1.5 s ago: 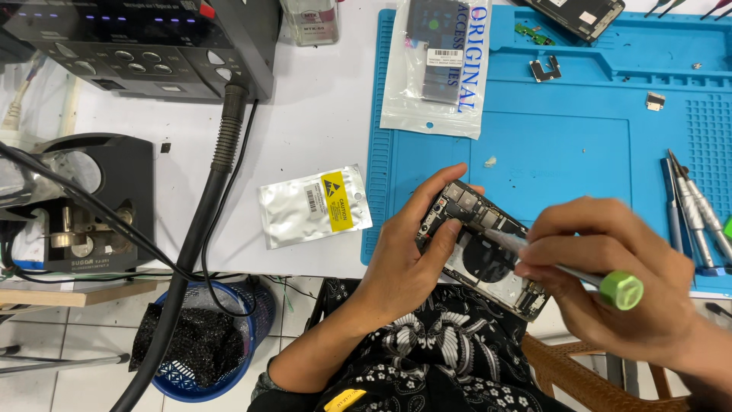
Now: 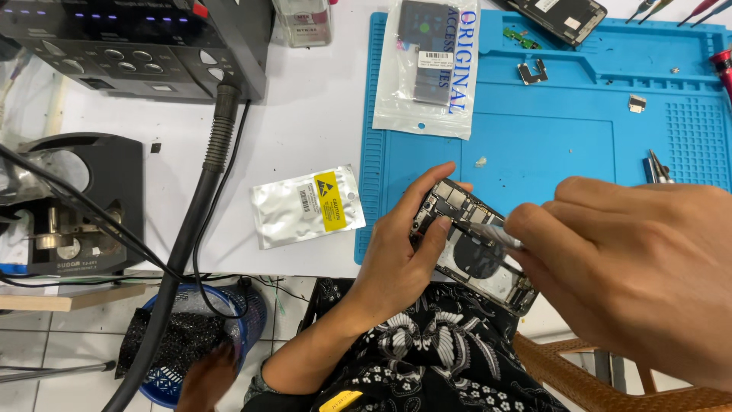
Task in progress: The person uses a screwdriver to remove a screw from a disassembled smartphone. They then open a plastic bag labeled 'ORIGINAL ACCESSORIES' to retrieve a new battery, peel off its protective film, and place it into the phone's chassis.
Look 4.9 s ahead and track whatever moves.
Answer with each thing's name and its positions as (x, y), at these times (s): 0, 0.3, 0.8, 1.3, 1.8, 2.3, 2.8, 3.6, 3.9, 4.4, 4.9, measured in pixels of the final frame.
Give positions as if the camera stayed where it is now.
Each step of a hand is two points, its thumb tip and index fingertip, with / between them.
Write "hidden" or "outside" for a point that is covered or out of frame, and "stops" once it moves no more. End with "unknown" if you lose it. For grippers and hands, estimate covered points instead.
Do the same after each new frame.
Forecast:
opened smartphone chassis: (476, 248) (474, 248) (478, 248) (498, 247) (541, 264) (512, 264) (509, 267) (530, 230) (505, 265) (490, 244) (534, 237)
silver screwdriver with green cap: (503, 237) (503, 237) (494, 236) (554, 236) (627, 237) (567, 219) (564, 214) (665, 199) (596, 216) (680, 228) (686, 222)
left hand: (450, 216)/(455, 164) (450, 215)/(456, 165) (452, 216)/(458, 164) (461, 212)/(460, 161) (530, 229)/(521, 163) (496, 226)/(493, 164) (492, 229)/(495, 166) (501, 271)/(475, 147) (491, 309)/(495, 222) (477, 287)/(465, 201) (517, 278)/(528, 194)
right hand: (516, 258)/(542, 246) (505, 272)/(524, 232) (509, 271)/(516, 241) outside/(711, 211) (554, 243)/(534, 237) (514, 233)/(521, 252) (512, 238)/(515, 249) (624, 212)/(657, 250) (561, 229)/(569, 253) (625, 228)/(644, 240) (695, 217)/(696, 223)

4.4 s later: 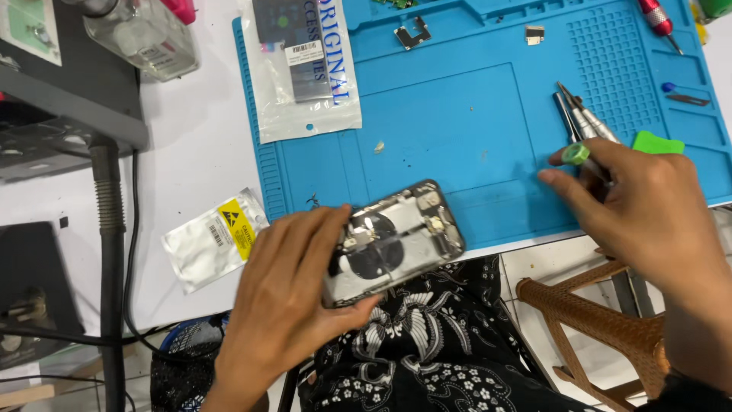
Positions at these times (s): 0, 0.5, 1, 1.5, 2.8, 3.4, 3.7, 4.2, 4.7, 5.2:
opened smartphone chassis: (383, 247) (430, 226) (438, 204) (437, 205) (424, 255) (417, 258) (415, 259) (411, 265) (408, 268) (404, 277)
silver screwdriver with green cap: (591, 167) (604, 155) (588, 144) (561, 157) stops
left hand: (383, 295)/(344, 212) (428, 271)/(409, 183) (435, 249)/(419, 171) (435, 252)/(421, 165) (426, 216)/(423, 204) (417, 217)/(415, 207) (417, 220)/(414, 213) (412, 220)/(411, 205) (413, 225)/(410, 210) (416, 231)/(414, 219)
right hand: (543, 179)/(568, 186) (620, 144)/(621, 150) (579, 142)/(578, 123) (559, 135)/(561, 124) (473, 218)/(451, 209) (457, 227)/(447, 226) (456, 232)/(444, 223) (456, 228)/(442, 229) (453, 228)/(439, 218) (442, 208)/(436, 210)

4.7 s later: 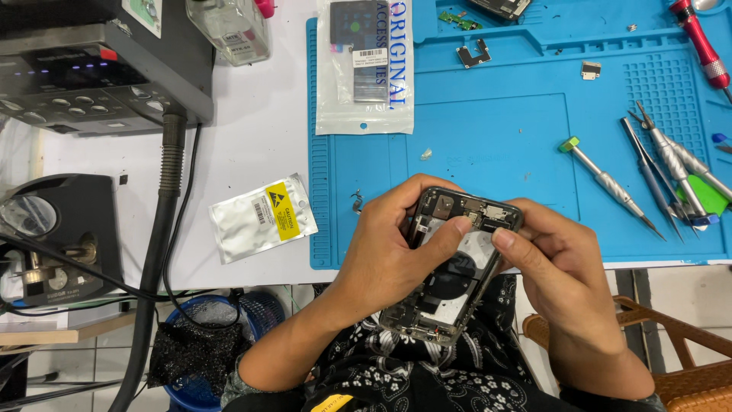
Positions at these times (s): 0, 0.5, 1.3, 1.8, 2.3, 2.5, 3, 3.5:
opened smartphone chassis: (451, 263) (445, 271) (451, 284) (459, 277) (472, 285) (461, 277) (457, 252) (472, 195)
left hand: (468, 220)/(464, 208) (469, 227)/(466, 217) (471, 247)/(468, 231) (477, 273)/(478, 251) (478, 284)/(480, 264) (475, 277)/(475, 245) (440, 281)/(411, 190) (450, 254)/(416, 172)
right hand: (499, 234)/(484, 223) (490, 213)/(483, 215) (494, 249)/(488, 228) (503, 259)/(493, 248) (508, 274)/(493, 255) (499, 261)/(489, 244) (518, 209)/(507, 192) (557, 185)/(545, 158)

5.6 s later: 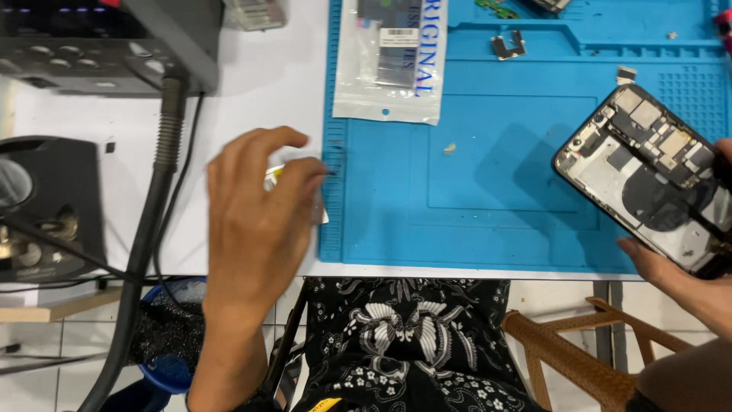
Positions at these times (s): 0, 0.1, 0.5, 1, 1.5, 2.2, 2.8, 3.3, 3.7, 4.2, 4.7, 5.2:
opened smartphone chassis: hidden (660, 179) (547, 215) (490, 209) (494, 217) stops
small black flex cable: (328, 172) (313, 152) (309, 147) (287, 164) stops
white 'ORIGINAL ACCESSORIES' plastic bag: (391, 48) (391, 48) (391, 48) (391, 48) (391, 48) (395, 37) (419, 48) (423, 90) (421, 87) (414, 70) (435, 67) (408, 76)
replacement battery in clear sleeve: (389, 34) (389, 34) (389, 34) (389, 34) (389, 34) (393, 18) (407, 36) (400, 79) (398, 77) (393, 68) (408, 43) (385, 71)
left hand: (314, 174)/(319, 171) (299, 159)/(304, 154) (292, 157)/(300, 141) (446, 246)/(420, 178) (445, 239)/(430, 154) (373, 98)/(376, 110) (438, 113)/(423, 115) (457, 157)/(437, 172) (467, 140)/(442, 159) (428, 113)/(461, 127) (455, 91)/(472, 35) (433, 110)/(454, 127)

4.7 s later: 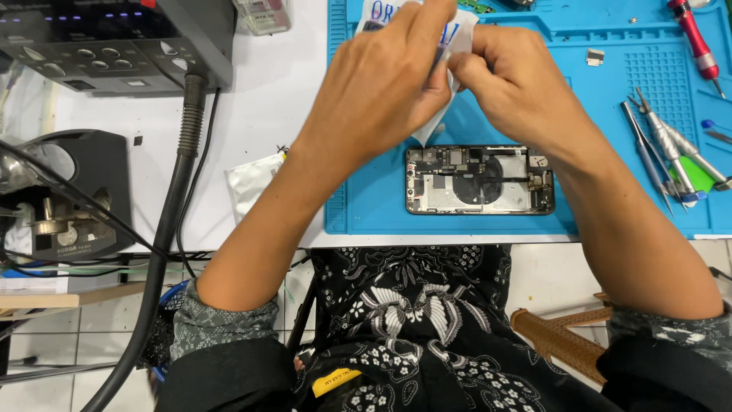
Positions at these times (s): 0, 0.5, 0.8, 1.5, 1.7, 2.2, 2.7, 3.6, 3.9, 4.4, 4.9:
white 'ORIGINAL ACCESSORIES' plastic bag: (417, 51) (395, 61) (399, 57) (384, 55) (401, 50) (413, 28) (390, 53) (407, 78) (379, 49) (274, 84) (274, 84)
replacement battery in clear sleeve: (395, 34) (376, 61) (376, 51) (361, 53) (370, 43) (394, 23) (444, 19) (560, 8) outside (453, 70) (442, 77)
left hand: (434, 66)/(443, 16) (418, 89)/(437, 101) (428, 82)/(429, 83) (413, 90)/(416, 75) (431, 89)/(424, 62) (396, 57)/(384, 68) (431, 94)/(410, 108) (399, 145)/(438, 28) (371, 116)/outside (437, 58)/(412, 66) (421, 28)/(413, 45)
right hand: (460, 60)/(471, 81) (468, 89)/(493, 99) (452, 70)/(460, 106) (453, 91)/(467, 107) (460, 70)/(465, 108) (451, 48)/(496, 20) (418, 102)/(438, 99) outside outside (483, 31)/(476, 34) (466, 34)/(474, 5)

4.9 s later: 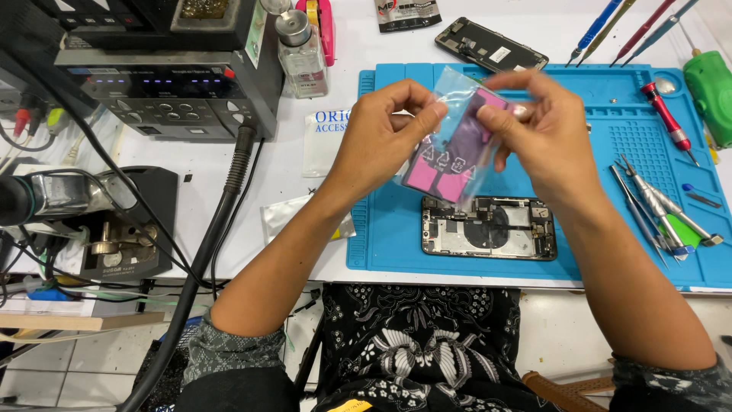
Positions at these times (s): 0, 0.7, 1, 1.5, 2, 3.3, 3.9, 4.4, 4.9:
replacement battery in clear sleeve: (460, 142) (457, 141) (450, 150) (445, 153) (467, 123) (466, 137) (457, 136) (461, 138) (456, 141)
left hand: (444, 106)/(437, 118) (449, 121)/(449, 103) (432, 110)/(432, 110) (415, 108)/(415, 112) (450, 117)/(429, 103) (414, 109)/(421, 106) (421, 112)/(414, 114) (434, 130)/(418, 126) (407, 98)/(417, 121)
right hand: (478, 111)/(484, 91) (471, 118)/(456, 96) (455, 131)/(441, 99) (457, 130)/(439, 110) (490, 106)/(476, 85) (489, 114)/(467, 101) (485, 114)/(463, 104) (492, 112)/(468, 114) (485, 114)/(466, 114)

